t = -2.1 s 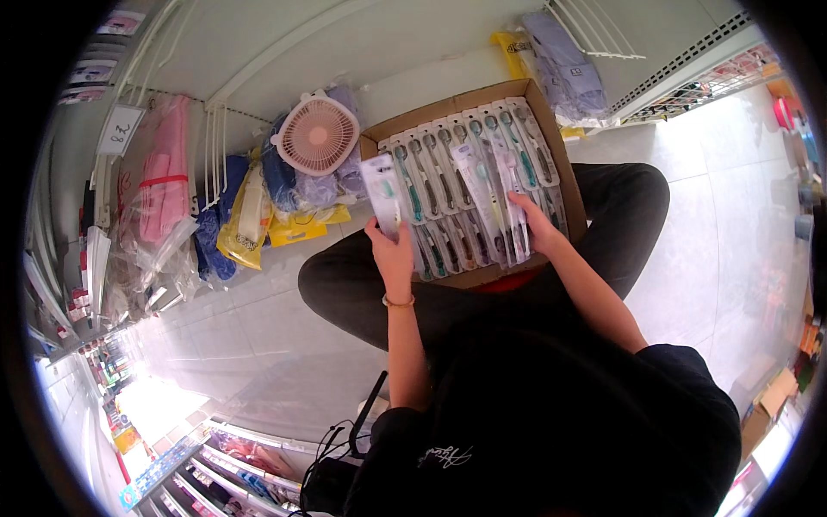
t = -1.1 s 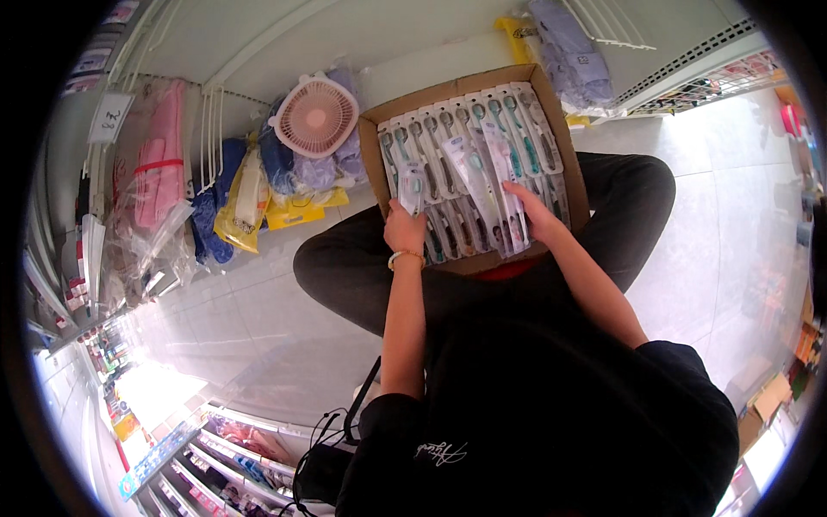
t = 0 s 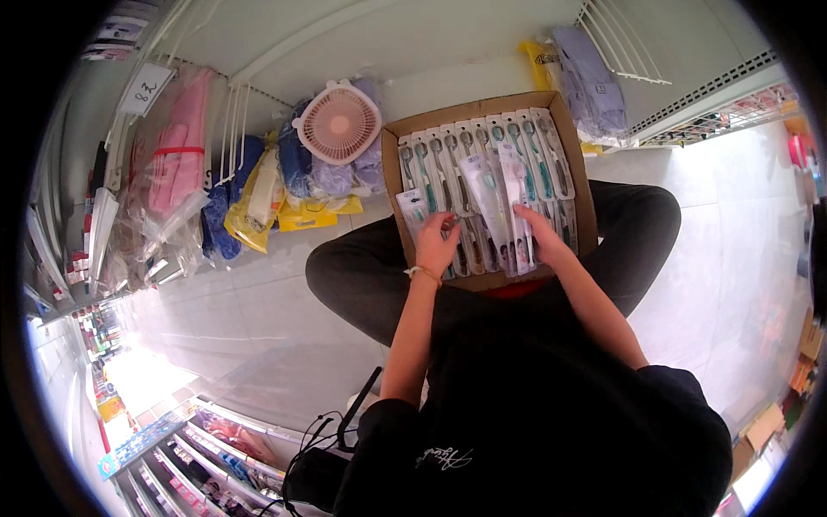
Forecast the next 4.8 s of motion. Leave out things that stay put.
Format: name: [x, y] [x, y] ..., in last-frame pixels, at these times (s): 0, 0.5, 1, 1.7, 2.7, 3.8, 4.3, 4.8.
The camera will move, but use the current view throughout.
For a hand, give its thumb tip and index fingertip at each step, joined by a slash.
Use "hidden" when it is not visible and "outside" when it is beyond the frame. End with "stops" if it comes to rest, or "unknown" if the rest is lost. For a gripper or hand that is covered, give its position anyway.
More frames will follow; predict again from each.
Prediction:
bunch of green toothbrush packs: [504, 211] [492, 217] [478, 220] [468, 224] [463, 227] [470, 216] [470, 219] [476, 220]
left hand: [456, 228]/[452, 218] [462, 234]/[458, 235] [436, 233]/[427, 226] [417, 206]/[417, 189] [416, 204]/[415, 189] [439, 215]/[429, 187] [441, 208]/[433, 178] [442, 210]/[440, 182]
right hand: [517, 207]/[505, 213] [496, 219]/[492, 217] [475, 224]/[474, 223] [472, 232]/[471, 231] [466, 234]/[467, 234] [473, 232]/[474, 232] stops

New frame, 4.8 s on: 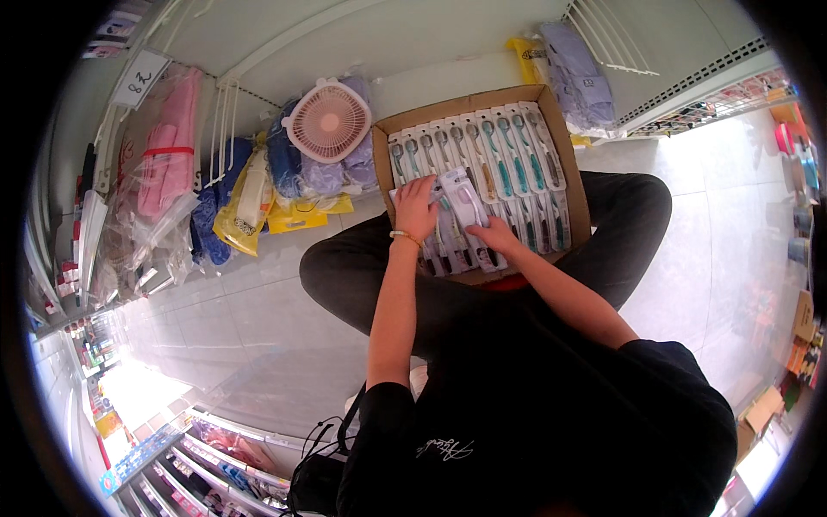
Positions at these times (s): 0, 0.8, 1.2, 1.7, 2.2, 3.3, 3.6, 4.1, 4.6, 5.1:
left hand: [435, 205]/[432, 177] [446, 213]/[431, 176] [444, 212]/[432, 179] [449, 216]/[434, 179] [448, 214]/[436, 179] [450, 196]/[433, 171] [446, 192]/[434, 172] [444, 190]/[441, 174] [451, 189]/[449, 177] [451, 190]/[450, 179]

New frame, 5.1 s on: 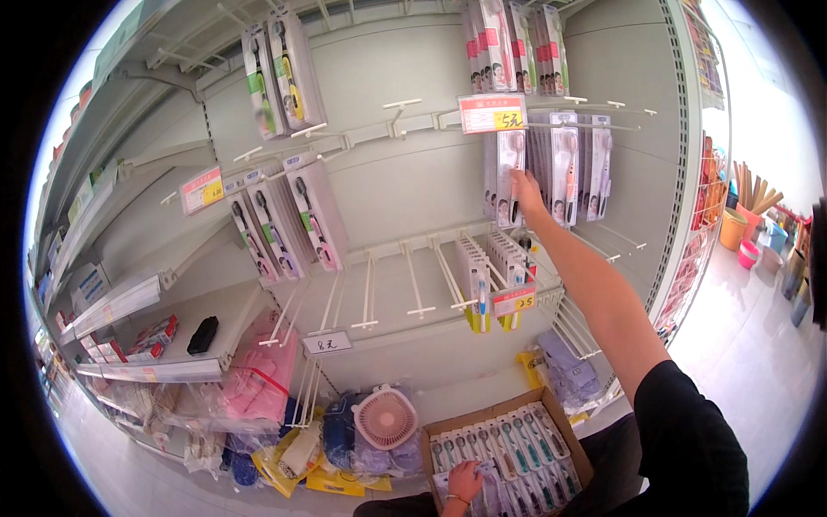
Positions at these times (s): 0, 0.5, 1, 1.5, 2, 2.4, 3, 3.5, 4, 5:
small bunch of pink toothbrush packs: [510, 172] [510, 174] [508, 176] [505, 182] [566, 378] [491, 458] [450, 469] [443, 472] stops
pink toothbrush pack: hidden hidden hidden hidden hidden [517, 463] [516, 472] [505, 473] [507, 476] [507, 461]
left hand: [479, 473]/[478, 465] [481, 472]/[480, 464] [483, 473]/[481, 466] [480, 468]/[480, 462] [495, 474]/[495, 464] [498, 482]/[505, 477] [451, 475]/[449, 465] [435, 475]/[439, 463] [424, 477]/[430, 462] [431, 475]/[434, 462]
right hand: [514, 170]/[513, 172] [504, 172]/[503, 171] [501, 171]/[504, 165] [505, 197]/[514, 160] [567, 413]/[571, 372] [513, 468]/[517, 454] [517, 476]/[522, 474] [507, 476]/[515, 471] [510, 479]/[518, 476] [515, 464]/[517, 463]

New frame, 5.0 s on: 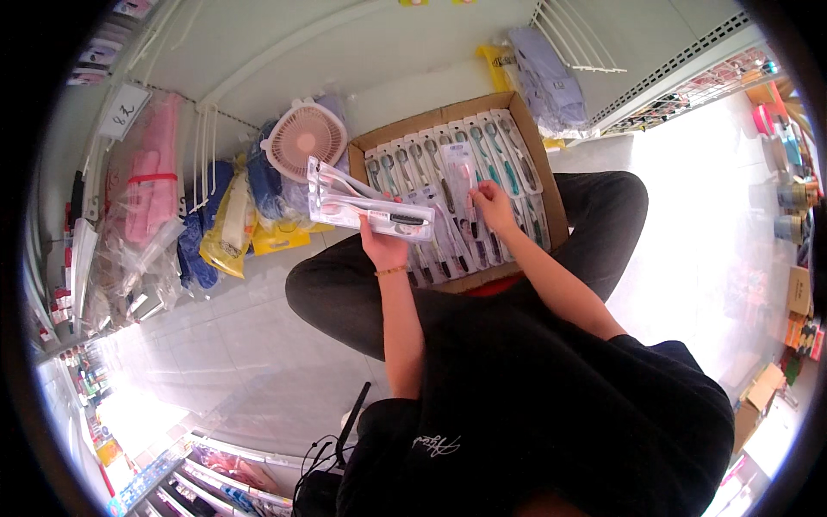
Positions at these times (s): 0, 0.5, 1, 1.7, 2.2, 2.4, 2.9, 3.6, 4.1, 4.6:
small bunch of pink toothbrush packs: [368, 211] [367, 210] [368, 208] [375, 207] [379, 206] [413, 192] [400, 194] [457, 170] [460, 169] [484, 195]
pink toothbrush pack: [463, 187] [447, 141] [449, 165] [462, 226] [465, 228] [466, 236] [466, 236] [466, 236] hidden hidden
pink toothbrush pack: hidden hidden hidden hidden hidden hidden [498, 173] [482, 218] [484, 223] hidden
right hand: [472, 192]/[475, 190] [455, 141]/[456, 140] [457, 167]/[459, 166] [465, 229]/[474, 223] [468, 235]/[482, 217] [470, 211]/[475, 197] [495, 188]/[494, 183] [478, 222]/[480, 213] [483, 226]/[493, 215] [495, 211]/[495, 207]

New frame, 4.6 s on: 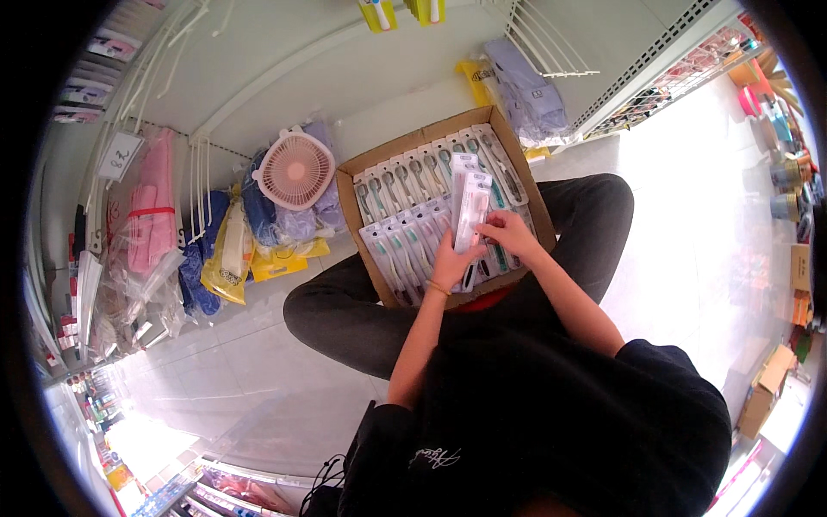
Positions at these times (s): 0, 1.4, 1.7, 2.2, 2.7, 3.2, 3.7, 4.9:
small bunch of pink toothbrush packs: [469, 211] [470, 180] [518, 189] [499, 210] [499, 223] [499, 213] [514, 231] [514, 231]
left hand: [477, 244]/[462, 230] [477, 217]/[469, 207] [492, 220]/[480, 206] [481, 218]/[468, 184] [481, 218]/[470, 184] [481, 214]/[470, 182] outside unknown
right hand: [482, 226]/[481, 221] [493, 216]/[495, 208] [514, 192]/[511, 186] [498, 211]/[509, 206] [497, 226]/[506, 223] [499, 229]/[507, 218] [503, 203]/[505, 191] [495, 202]/[491, 197]

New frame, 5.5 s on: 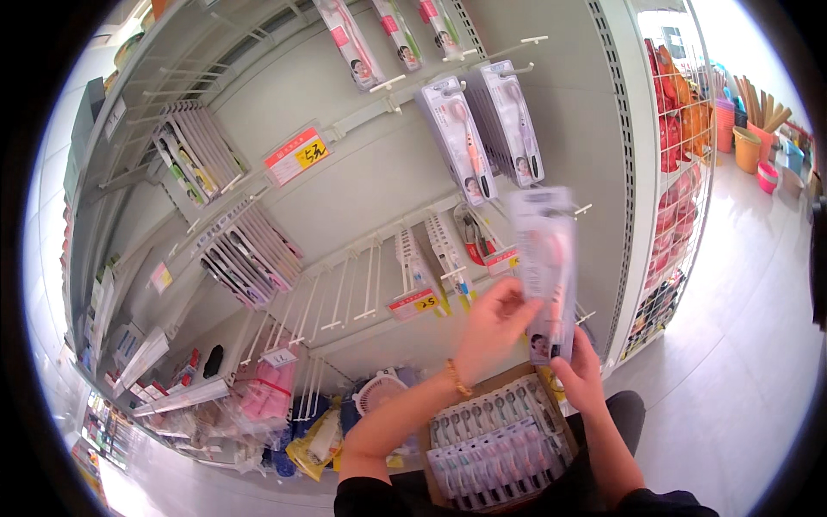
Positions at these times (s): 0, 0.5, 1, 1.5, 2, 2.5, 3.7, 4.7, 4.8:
pink toothbrush pack: [547, 274] [591, 297] [595, 312] [585, 319] [586, 212] [462, 131] [441, 169] [445, 460] [455, 444]
thick bunch of pink toothbrush packs: [460, 142] [464, 138] [467, 138] [474, 145] [482, 152] [498, 148] [472, 174] [461, 451] [462, 476]
left hand: [532, 299]/[532, 290] [462, 133]/[428, 126] [469, 130]/[456, 133] [475, 133]/[459, 131] [473, 143]/[479, 138] [467, 148]/[488, 141] [450, 196]/[480, 169] [450, 461]/[471, 451] [443, 464]/[468, 451]
right hand: [557, 355]/[559, 328] [568, 360]/[570, 339] [579, 367]/[578, 356] [571, 377]/[571, 360] [568, 285]/[576, 261] [488, 186]/[506, 146] [482, 237]/[495, 170] [473, 485]/[477, 464] [478, 477]/[484, 456]

